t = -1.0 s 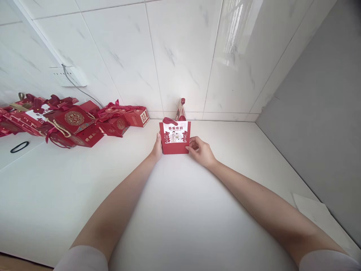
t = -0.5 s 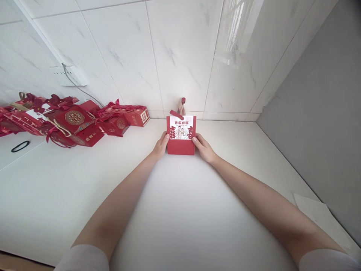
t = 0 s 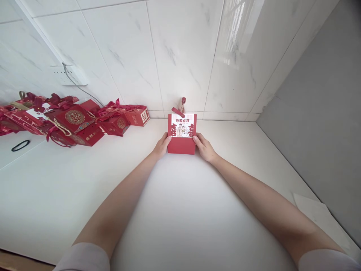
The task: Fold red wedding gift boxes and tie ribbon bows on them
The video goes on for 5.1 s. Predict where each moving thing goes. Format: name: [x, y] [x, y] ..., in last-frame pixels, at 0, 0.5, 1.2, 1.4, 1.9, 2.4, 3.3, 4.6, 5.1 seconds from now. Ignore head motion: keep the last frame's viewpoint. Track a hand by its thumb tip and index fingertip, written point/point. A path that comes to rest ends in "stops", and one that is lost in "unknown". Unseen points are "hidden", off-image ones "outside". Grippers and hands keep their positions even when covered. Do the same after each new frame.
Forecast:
red gift box with white picture card and ribbon loop: [182, 134] [178, 142] [180, 142] [180, 142] [179, 140] [177, 142] [181, 139] stops
left hand: [171, 135]/[174, 131] [169, 131]/[169, 128] [166, 130]/[174, 143] [165, 130]/[174, 143] [168, 134]/[171, 127] [167, 133]/[182, 138] [178, 144]/[181, 129] stops
right hand: [194, 136]/[190, 135] [195, 141]/[196, 128] [192, 150]/[190, 133] [192, 150]/[190, 133] [192, 147]/[191, 131] [191, 150]/[186, 135] [187, 148]/[189, 128] unknown

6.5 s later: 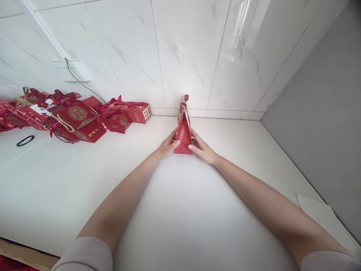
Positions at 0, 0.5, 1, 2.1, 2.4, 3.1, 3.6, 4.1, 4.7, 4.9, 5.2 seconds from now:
red gift box with white picture card and ribbon loop: [183, 136] [183, 136] [183, 136] [184, 136] [183, 136] [184, 137] [185, 131] [182, 136] [190, 146] stops
left hand: [181, 140]/[181, 126] [180, 141]/[181, 126] [180, 141]/[181, 126] [180, 141]/[181, 127] [180, 141]/[181, 126] [180, 141]/[181, 126] [172, 132]/[181, 134] [168, 132]/[179, 129] [185, 150]/[190, 141] stops
right hand: [189, 146]/[190, 126] [189, 146]/[191, 126] [189, 146]/[191, 126] [188, 146]/[191, 126] [189, 146]/[191, 126] [189, 146]/[190, 126] [192, 140]/[197, 125] [195, 139]/[196, 142] [196, 136]/[196, 119] [200, 131]/[201, 127] [211, 139]/[209, 134]

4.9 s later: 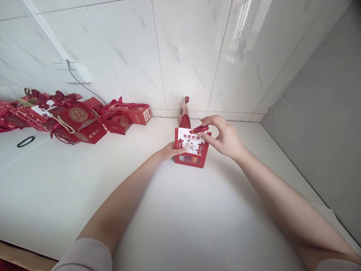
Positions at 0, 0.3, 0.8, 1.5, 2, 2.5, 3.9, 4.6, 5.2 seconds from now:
red gift box with white picture card and ribbon loop: [191, 148] [192, 148] [193, 149] [194, 149] [194, 150] [192, 149] [189, 154] [190, 166] [185, 164]
left hand: [187, 151]/[191, 143] [187, 151]/[192, 144] [189, 151]/[193, 144] [188, 151]/[192, 144] [186, 146]/[191, 144] [187, 145]/[189, 136] [200, 151]/[192, 119] [203, 156]/[193, 156] [197, 147]/[197, 147]
right hand: [201, 133]/[202, 129] [212, 142]/[210, 136] [215, 139]/[212, 137] [215, 139]/[215, 139] [213, 149]/[220, 147] [212, 149]/[218, 146] [209, 147]/[208, 145] [206, 158]/[220, 160] [205, 150]/[204, 153]

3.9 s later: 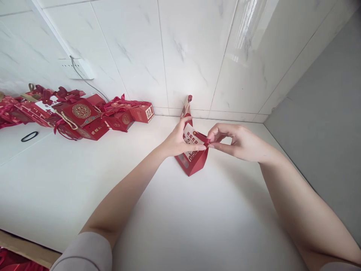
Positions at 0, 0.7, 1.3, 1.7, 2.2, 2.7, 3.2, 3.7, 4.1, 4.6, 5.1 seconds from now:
red gift box with white picture card and ribbon loop: [192, 153] [192, 165] [188, 163] [187, 164] [186, 164] [187, 163] [188, 162] stops
left hand: [203, 150]/[195, 118] [206, 155]/[196, 155] [199, 146]/[200, 146] [202, 145]/[207, 148] [202, 147]/[205, 149] [193, 143]/[196, 143] [186, 146]/[187, 149] [189, 146]/[193, 147] [188, 146]/[191, 148] [188, 146]/[191, 149] [186, 146]/[189, 150]
right hand: [212, 146]/[211, 144] [209, 157]/[223, 160] [208, 149]/[206, 152] [208, 150]/[207, 153] [207, 149]/[207, 152] [208, 150]/[204, 148] [211, 161]/[208, 157] [210, 163]/[215, 160] [210, 161]/[216, 160] [211, 162]/[214, 160] [210, 149]/[210, 149]

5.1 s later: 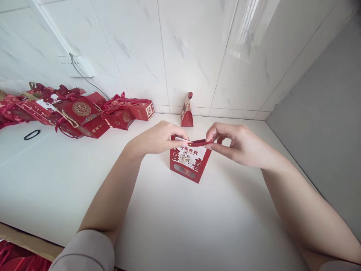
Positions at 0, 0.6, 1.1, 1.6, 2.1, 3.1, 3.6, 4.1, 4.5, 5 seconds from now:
left hand: [186, 143]/[188, 147] [193, 146]/[189, 147] [188, 143]/[186, 147] stops
right hand: [209, 146]/[209, 146] [203, 142]/[200, 134] [196, 146]/[196, 146] [195, 143]/[196, 146] [194, 143]/[193, 143] [197, 143]/[201, 147] [197, 143]/[202, 144] [196, 143]/[198, 142] [198, 141]/[202, 143] [195, 141]/[201, 142]

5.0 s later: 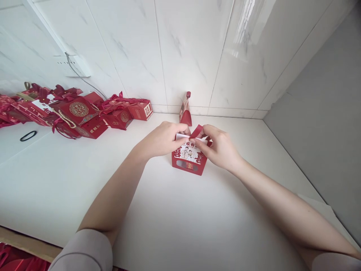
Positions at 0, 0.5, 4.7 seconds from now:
left hand: [187, 140]/[186, 142] [195, 147]/[188, 150] outside
right hand: [193, 140]/[199, 141] [196, 137]/[199, 127] [176, 175]/[178, 175]

